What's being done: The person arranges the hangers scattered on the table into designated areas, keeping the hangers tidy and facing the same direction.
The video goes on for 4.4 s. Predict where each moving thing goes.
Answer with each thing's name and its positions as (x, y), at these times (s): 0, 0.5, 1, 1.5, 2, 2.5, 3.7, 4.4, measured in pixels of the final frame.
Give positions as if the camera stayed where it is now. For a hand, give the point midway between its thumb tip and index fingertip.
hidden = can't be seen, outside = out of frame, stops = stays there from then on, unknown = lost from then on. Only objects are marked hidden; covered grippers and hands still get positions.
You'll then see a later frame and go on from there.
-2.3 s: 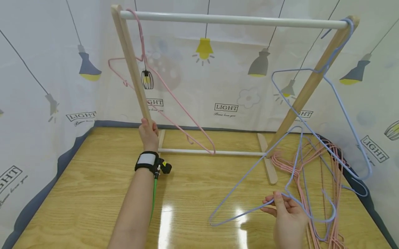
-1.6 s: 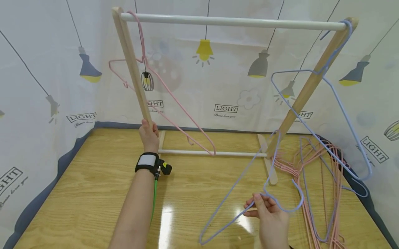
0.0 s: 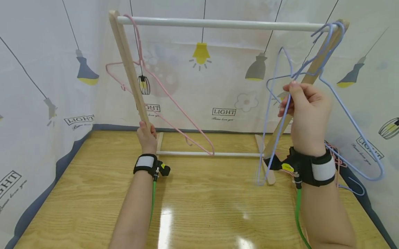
blue wire hanger: (277, 105) (284, 99) (281, 99) (280, 100) (280, 101) (281, 102) (279, 102) (283, 103)
right hand: (283, 88) (291, 71) (288, 71) (282, 78) (282, 80) (286, 80) (284, 79) (292, 78)

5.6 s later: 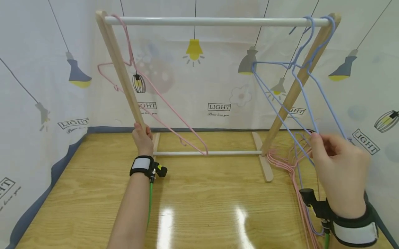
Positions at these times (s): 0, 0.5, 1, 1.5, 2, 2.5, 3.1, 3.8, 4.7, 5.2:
pink wire hanger: hidden hidden (313, 186) (313, 186) (313, 186) (312, 185) (302, 187) (267, 187) (237, 178) (229, 181)
right hand: (309, 137) (313, 141) (309, 159) (297, 176) (293, 188) (293, 188) (280, 188) (262, 182) (218, 183) (207, 192)

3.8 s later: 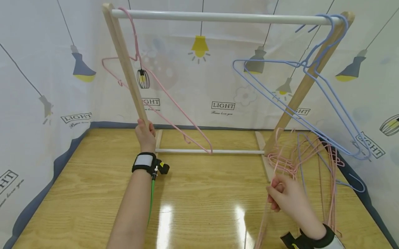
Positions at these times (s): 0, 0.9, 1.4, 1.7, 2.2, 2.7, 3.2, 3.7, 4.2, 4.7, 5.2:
pink wire hanger: (271, 188) (241, 178) (234, 182) (226, 184) (224, 174) (226, 150) (220, 127) (207, 102) (188, 91) (179, 96) (174, 95)
right hand: (265, 183) (221, 183) (210, 192) (205, 197) (213, 187) (223, 153) (222, 126) (212, 104) (193, 88) (182, 93) (177, 93)

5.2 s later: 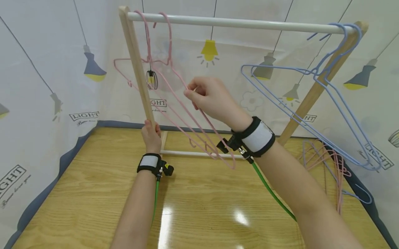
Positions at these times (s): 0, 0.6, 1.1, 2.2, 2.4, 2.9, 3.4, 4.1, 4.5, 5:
pink wire hanger: (320, 190) (320, 190) (320, 190) (320, 190) (320, 190) (320, 190) (320, 190) (319, 182) (318, 182) (313, 180)
right hand: (186, 96) (201, 111) (227, 130) (232, 140) (239, 145) (265, 159) (293, 170) (294, 179) (296, 178) (296, 172)

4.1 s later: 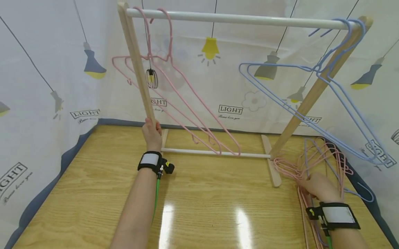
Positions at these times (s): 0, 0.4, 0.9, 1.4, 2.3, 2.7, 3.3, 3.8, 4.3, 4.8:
pink wire hanger: (321, 190) (321, 189) (317, 187) (306, 185) (257, 175) (240, 180) (229, 188) (224, 193) (230, 181) (240, 157)
right hand: (296, 183) (299, 182) (299, 176) (292, 169) (256, 160) (239, 164) (227, 171) (225, 177) (235, 161) (238, 140)

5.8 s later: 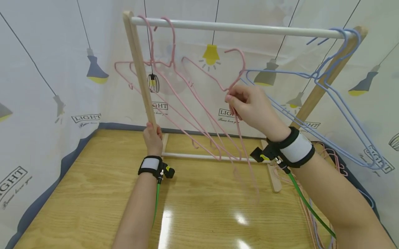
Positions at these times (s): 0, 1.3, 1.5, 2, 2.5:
pink wire hanger: (224, 119) (203, 100) stops
right hand: (225, 101) (192, 75) (191, 76) (193, 79) (202, 78)

